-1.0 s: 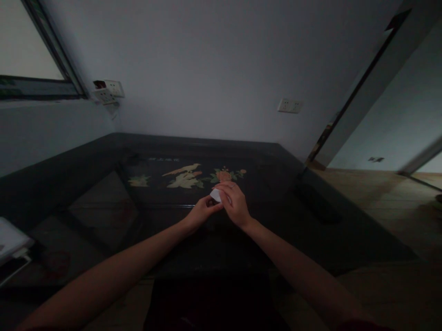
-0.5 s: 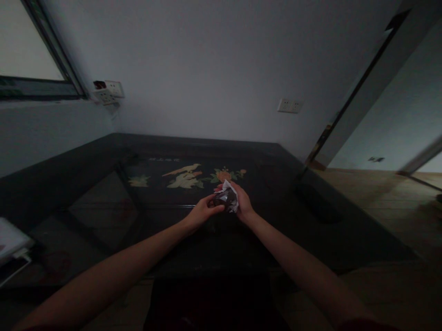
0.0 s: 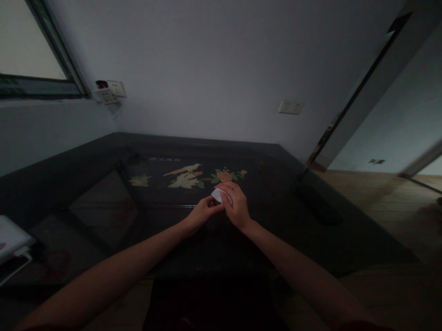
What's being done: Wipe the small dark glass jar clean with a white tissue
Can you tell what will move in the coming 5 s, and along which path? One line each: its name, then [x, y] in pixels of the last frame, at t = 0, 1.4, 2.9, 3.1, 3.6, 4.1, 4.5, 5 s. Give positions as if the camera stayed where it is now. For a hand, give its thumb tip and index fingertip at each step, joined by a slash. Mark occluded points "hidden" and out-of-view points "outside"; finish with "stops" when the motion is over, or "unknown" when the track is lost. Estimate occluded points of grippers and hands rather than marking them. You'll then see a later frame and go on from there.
small dark glass jar: [214, 201] [223, 198] [215, 201] [216, 201] [224, 198] [215, 202] [224, 198] [214, 202]
white tissue: [218, 195] [230, 193] [221, 194] [220, 194] [231, 194] [219, 195] [231, 194] [218, 195]
right hand: [222, 193]/[214, 188] [230, 183]/[220, 186] [222, 193]/[215, 190] [223, 191]/[216, 192] [232, 181]/[221, 186] [222, 192]/[215, 191] [232, 181]/[220, 187] [223, 192]/[213, 188]

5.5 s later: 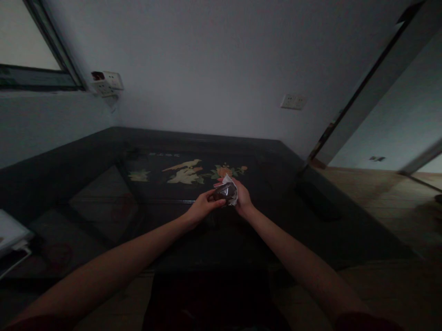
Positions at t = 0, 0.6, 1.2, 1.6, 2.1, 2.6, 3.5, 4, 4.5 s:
small dark glass jar: [224, 192] [214, 197] [224, 194] [214, 196] [225, 193] [215, 196] [216, 197] [226, 193] [213, 197]
white tissue: [232, 189] [217, 190] [230, 187] [217, 190] [233, 191] [218, 189] [220, 189] [232, 191] [217, 189]
right hand: [232, 176]/[220, 182] [221, 187]/[212, 185] [233, 176]/[221, 181] [221, 187]/[212, 186] [232, 177]/[220, 183] [222, 187]/[213, 185] [223, 188]/[215, 185] [232, 176]/[220, 184] [221, 188]/[212, 186]

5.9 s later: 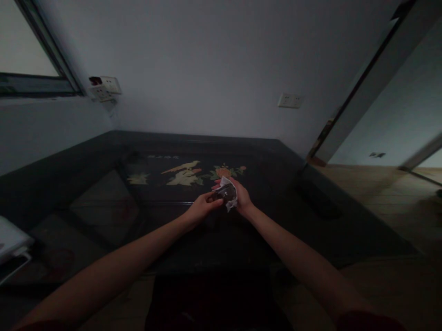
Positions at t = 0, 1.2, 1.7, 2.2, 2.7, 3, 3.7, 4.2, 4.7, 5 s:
white tissue: [231, 191] [219, 189] [230, 189] [231, 190] [233, 188] [234, 187] [238, 184] [227, 188] stops
left hand: [224, 201]/[226, 194] [225, 202]/[225, 197] [224, 201]/[226, 195] [221, 195]/[219, 189] [222, 195]/[218, 190] [222, 193]/[223, 191] [220, 190]/[220, 188] [224, 198]/[225, 190] [223, 199]/[228, 194] [226, 206]/[228, 190]
right hand: [229, 176]/[217, 182] [223, 186]/[213, 183] [230, 176]/[219, 182] [234, 174]/[221, 178] [237, 174]/[227, 175] [239, 175]/[231, 172] [243, 172]/[236, 171] [231, 180]/[222, 174] [233, 175]/[217, 177] [233, 178]/[220, 178]

